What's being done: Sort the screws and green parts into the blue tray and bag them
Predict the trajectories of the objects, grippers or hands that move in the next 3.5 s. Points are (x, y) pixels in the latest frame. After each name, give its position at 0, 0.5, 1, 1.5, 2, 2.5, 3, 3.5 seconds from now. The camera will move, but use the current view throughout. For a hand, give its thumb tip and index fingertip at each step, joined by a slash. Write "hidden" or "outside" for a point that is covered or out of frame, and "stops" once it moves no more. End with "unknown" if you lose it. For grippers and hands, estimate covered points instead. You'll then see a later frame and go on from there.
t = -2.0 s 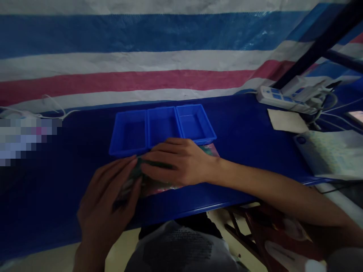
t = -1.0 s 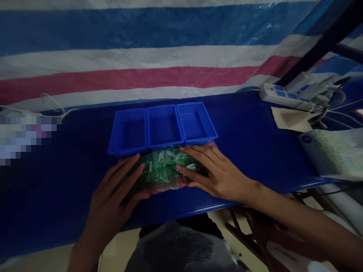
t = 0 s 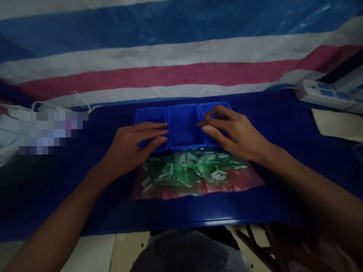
left hand: (166, 140)/(172, 137) (171, 148)/(176, 143) (169, 154)/(180, 152) (165, 151)/(184, 146) (167, 153)/(185, 152) (169, 153)/(182, 152) (175, 157)/(187, 155) (171, 157)/(191, 154)
right hand: (200, 132)/(195, 130) (202, 155)/(201, 147) (212, 165)/(197, 155) (207, 160)/(188, 156) (196, 169)/(189, 161) (190, 170)/(184, 162) (209, 149)/(196, 154) (202, 156)/(201, 152)

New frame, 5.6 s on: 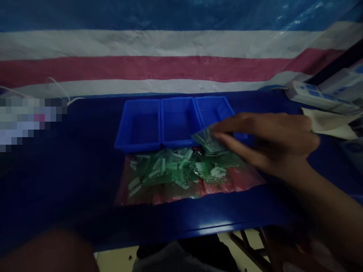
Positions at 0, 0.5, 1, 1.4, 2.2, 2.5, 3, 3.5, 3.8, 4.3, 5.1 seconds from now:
small green bag of metal parts: (209, 141) (190, 152) (188, 158) (224, 96) (210, 128) stops
small green bag of metal parts: hidden hidden hidden hidden hidden hidden hidden hidden hidden (175, 157) (180, 147)
right hand: (211, 134)/(205, 136) (195, 167)/(194, 162) (203, 149)/(199, 145) (224, 98)/(226, 85) (201, 124)/(204, 127) (200, 137)/(192, 127) (180, 183)/(167, 185) (184, 185)/(180, 178) (140, 216)/(148, 190) (184, 169)/(167, 147) (191, 166)/(185, 153)

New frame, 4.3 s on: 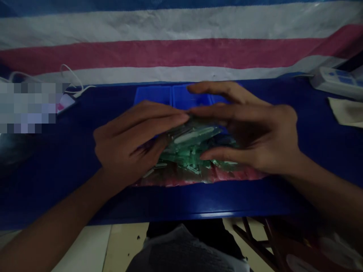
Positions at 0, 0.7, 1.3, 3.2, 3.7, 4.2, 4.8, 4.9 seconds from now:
small green bag of metal parts: (193, 133) (199, 123) (235, 72) (224, 106) hidden hidden hidden hidden
left hand: (172, 132)/(194, 120) (181, 123)/(178, 122) (163, 103)/(173, 93) (177, 129)/(185, 124) (186, 136)/(214, 118) unknown
right hand: (198, 149)/(186, 121) (209, 143)/(206, 126) (240, 76)/(247, 56) unknown

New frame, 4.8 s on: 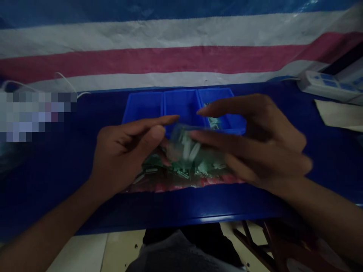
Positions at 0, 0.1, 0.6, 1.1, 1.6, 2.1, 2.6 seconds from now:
small green bag of metal parts: (190, 149) (212, 102) (220, 114) (213, 112) (213, 112) (213, 112) hidden
left hand: (169, 126)/(174, 118) (163, 114)/(171, 115) (162, 108)/(168, 119) (153, 109)/(169, 121) (157, 115)/(168, 124) (163, 134)/(176, 134) (167, 140)/(181, 132)
right hand: (200, 132)/(190, 131) (219, 107)/(208, 93) (228, 107)/(220, 108) (216, 122)/(217, 125) (201, 133)/(222, 135) (190, 159)/(184, 162) (200, 134)/(194, 126)

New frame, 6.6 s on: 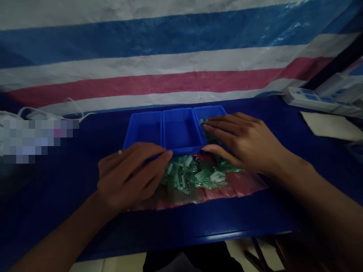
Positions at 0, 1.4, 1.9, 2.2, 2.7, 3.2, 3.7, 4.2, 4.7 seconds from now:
small green bag of metal parts: hidden (185, 154) (184, 155) (187, 169) (190, 162) (188, 164) (217, 108) (210, 130) (210, 130)
right hand: (200, 154)/(200, 140) (198, 152)/(197, 148) (195, 160)/(200, 155) (197, 159)/(193, 151) (204, 158)/(193, 159) (198, 156)/(194, 151) (220, 109)/(222, 113) (209, 122)/(206, 122) (204, 134)/(204, 133)

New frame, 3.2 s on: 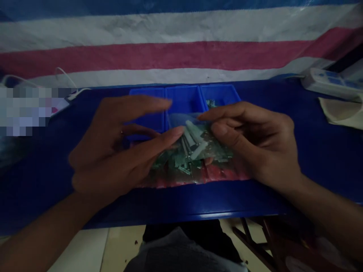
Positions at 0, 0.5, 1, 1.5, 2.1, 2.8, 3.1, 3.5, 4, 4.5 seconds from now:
small green bag of metal parts: (192, 138) (230, 78) (218, 106) (218, 106) (218, 106) (218, 106) (218, 106) (218, 106) (218, 106) hidden
small green bag of metal parts: hidden hidden hidden hidden hidden (199, 131) (183, 127) (197, 127) (187, 138) (216, 111)
right hand: (204, 129)/(200, 122) (231, 80)/(233, 87) (215, 99)/(211, 101) (209, 113)/(207, 113) (209, 118)/(208, 113) (206, 121)/(200, 115) (209, 124)/(192, 115) (202, 132)/(199, 131) (193, 138)/(187, 130) (219, 107)/(219, 106)

